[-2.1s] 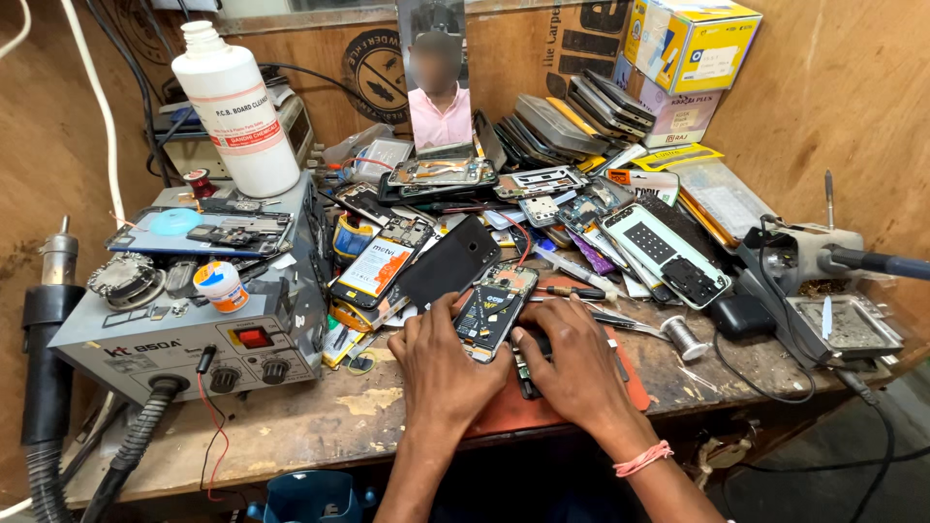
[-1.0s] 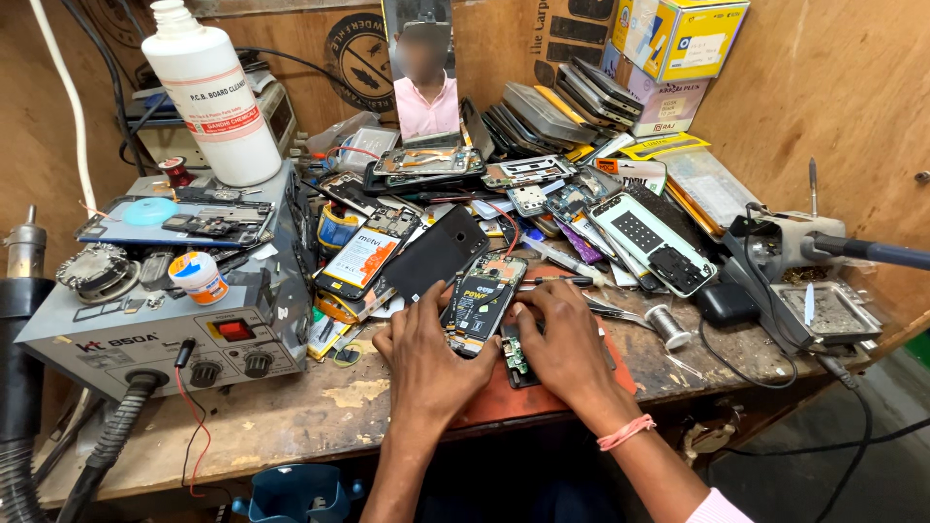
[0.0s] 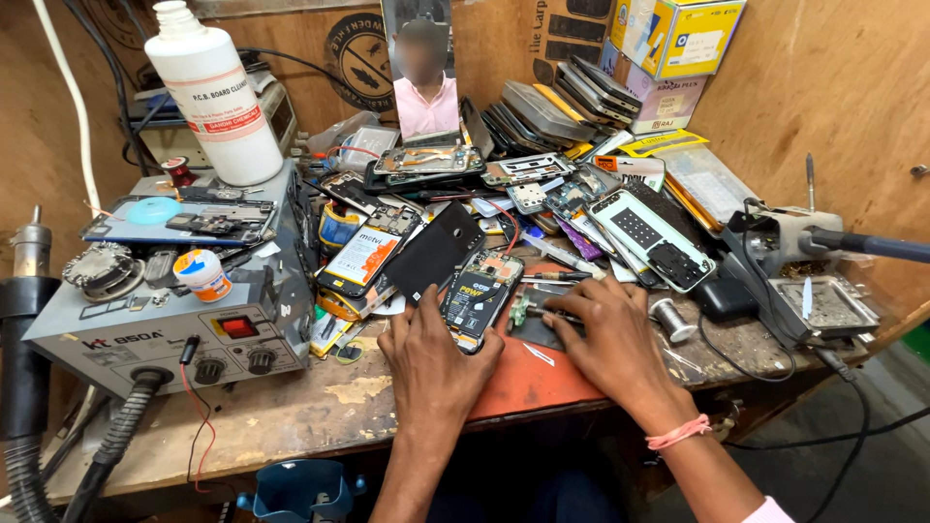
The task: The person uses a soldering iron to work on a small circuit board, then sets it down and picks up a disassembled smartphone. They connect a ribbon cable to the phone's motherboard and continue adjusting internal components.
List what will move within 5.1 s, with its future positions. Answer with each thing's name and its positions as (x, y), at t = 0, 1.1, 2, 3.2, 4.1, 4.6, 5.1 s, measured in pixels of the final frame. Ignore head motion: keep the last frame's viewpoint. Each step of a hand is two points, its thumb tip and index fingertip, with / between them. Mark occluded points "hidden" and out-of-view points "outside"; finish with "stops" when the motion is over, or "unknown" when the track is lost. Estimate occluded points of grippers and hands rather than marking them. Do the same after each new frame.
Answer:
disassembled smartphone with black battery: (478, 299) (468, 302) (468, 298) (466, 297) (461, 294) stops
black holder with small green circuit board: (543, 320) (554, 301) (539, 334) (534, 304) stops
small silver scalpel blade: (539, 354) (539, 354) (539, 354) (539, 354) (542, 368) (549, 348) (556, 331)
left hand: (491, 331)/(430, 286) (481, 332)/(440, 286) (475, 332)/(475, 320) (508, 355)/(508, 328) (509, 353)/(512, 324) (510, 355)/(509, 325) (540, 347)/(525, 330)
right hand: (550, 322)/(551, 306) (561, 299)/(566, 284) (559, 336)/(537, 321) (563, 348)/(547, 321) (557, 380)/(560, 370) (562, 359)/(565, 355) (588, 298)/(575, 294)

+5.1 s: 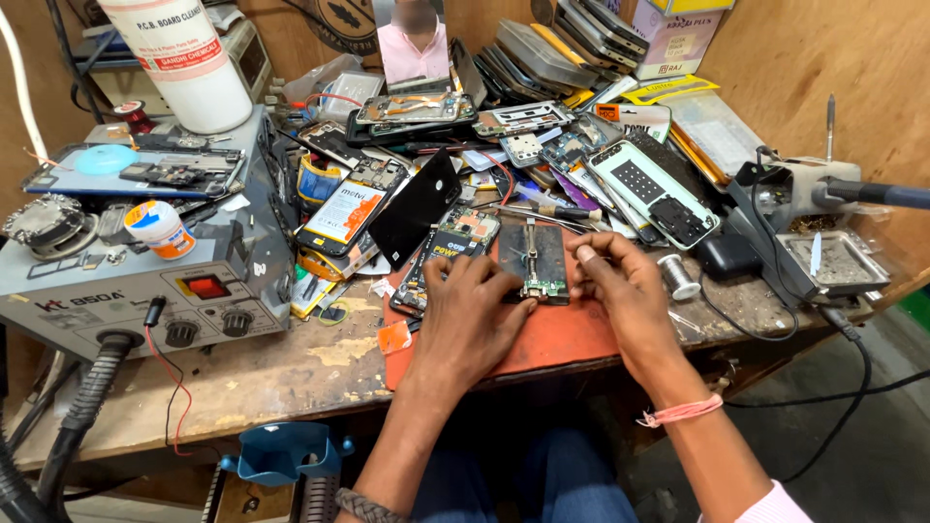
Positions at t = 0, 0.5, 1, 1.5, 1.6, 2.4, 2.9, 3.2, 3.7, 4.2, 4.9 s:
left hand: (533, 306)/(518, 288) (534, 302)/(529, 277) (534, 301)/(528, 279) (533, 301)/(528, 278) (533, 300)/(528, 277) (534, 301)/(528, 277) (534, 301)/(528, 277) (535, 300)/(529, 278) (537, 303)/(527, 278) (543, 309)/(538, 279) (537, 302)/(542, 279)
right hand: (585, 254)/(572, 250) (558, 277)/(559, 265) (561, 280)/(561, 267) (558, 284)/(559, 270) (557, 284)/(559, 269) (559, 281)/(561, 267) (566, 276)/(572, 265) (570, 276)/(575, 264) (570, 277)/(576, 269) (581, 302)/(583, 291) (562, 306)/(568, 302)

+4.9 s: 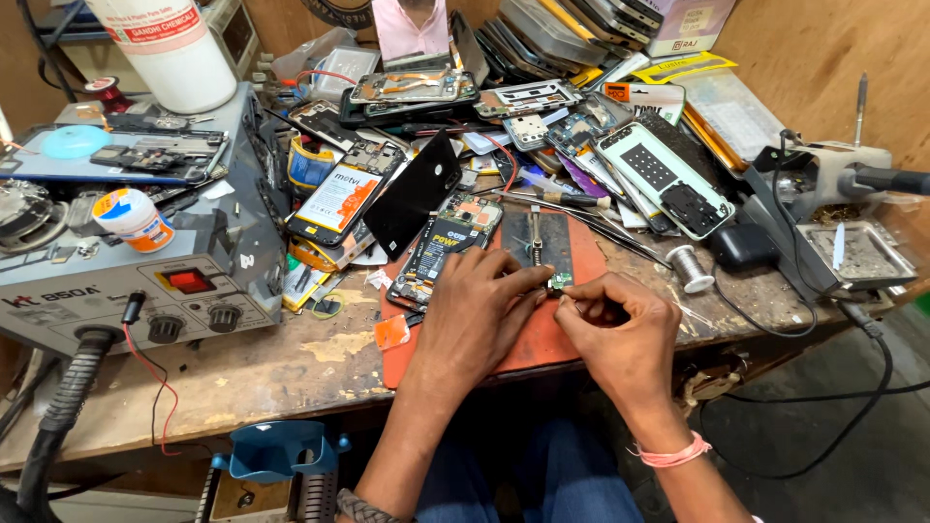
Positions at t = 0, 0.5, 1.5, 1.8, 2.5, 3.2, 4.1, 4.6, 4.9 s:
left hand: (541, 296)/(547, 271) (541, 294)/(547, 272) (541, 295)/(546, 272) (541, 295)/(546, 272) (540, 298)/(534, 261) (539, 299)/(532, 266) (545, 300)/(538, 269) (527, 286)/(521, 276) (507, 274)/(518, 255)

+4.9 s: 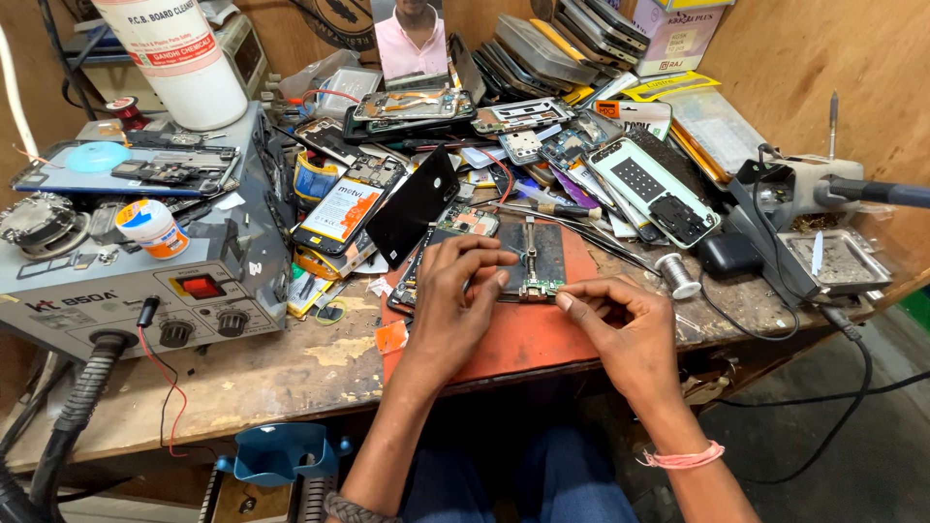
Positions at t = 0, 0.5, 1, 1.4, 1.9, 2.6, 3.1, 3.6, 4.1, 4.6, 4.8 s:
blue-handled soldering iron: (878, 192) (878, 192) (878, 192) (878, 192) (878, 192) (878, 192) (796, 262) (735, 316) (680, 365) (672, 371) (668, 369)
small silver scalpel blade: (554, 295) (556, 295) (557, 296) (557, 297) (561, 290) (585, 264) stops
left hand: (502, 279)/(512, 260) (509, 278)/(506, 262) (515, 269)/(508, 272) (516, 282)/(511, 266) (526, 306)/(513, 285) (567, 363)/(545, 343) (537, 321)/(516, 304) (541, 325)/(518, 267) stops
right hand: (563, 302)/(565, 292) (567, 299)/(568, 293) (566, 299)/(569, 291) (566, 302)/(568, 292) (572, 292)/(574, 282) (768, 225)/(825, 230) unknown

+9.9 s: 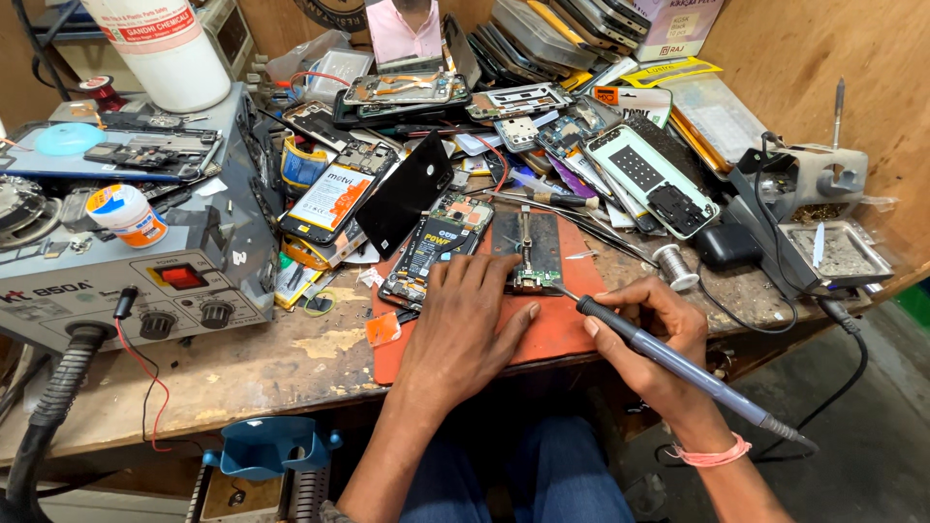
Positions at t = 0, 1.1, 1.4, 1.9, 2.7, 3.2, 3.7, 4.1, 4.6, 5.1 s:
blue-handled soldering iron: (671, 362) (669, 362) (673, 362) (680, 362) (784, 345) (844, 320) (907, 185) (899, 181) (882, 186) (883, 179)
left hand: (534, 309)/(509, 258) (534, 309)/(511, 259) (533, 308)/(511, 258) (534, 308)/(513, 258) (528, 306)/(525, 262) (524, 315)/(552, 285) (531, 301)/(508, 275) (529, 310)/(511, 258) (525, 312)/(509, 259) (527, 312)/(511, 266)
right hand: (592, 321)/(602, 308) (589, 325)/(598, 310) (594, 321)/(603, 306) (597, 320)/(606, 307) (693, 291)/(710, 267) (765, 265)/(798, 250) (905, 185)/(897, 197) (862, 173)/(864, 193) (829, 175)/(851, 176) (741, 254)/(777, 243)

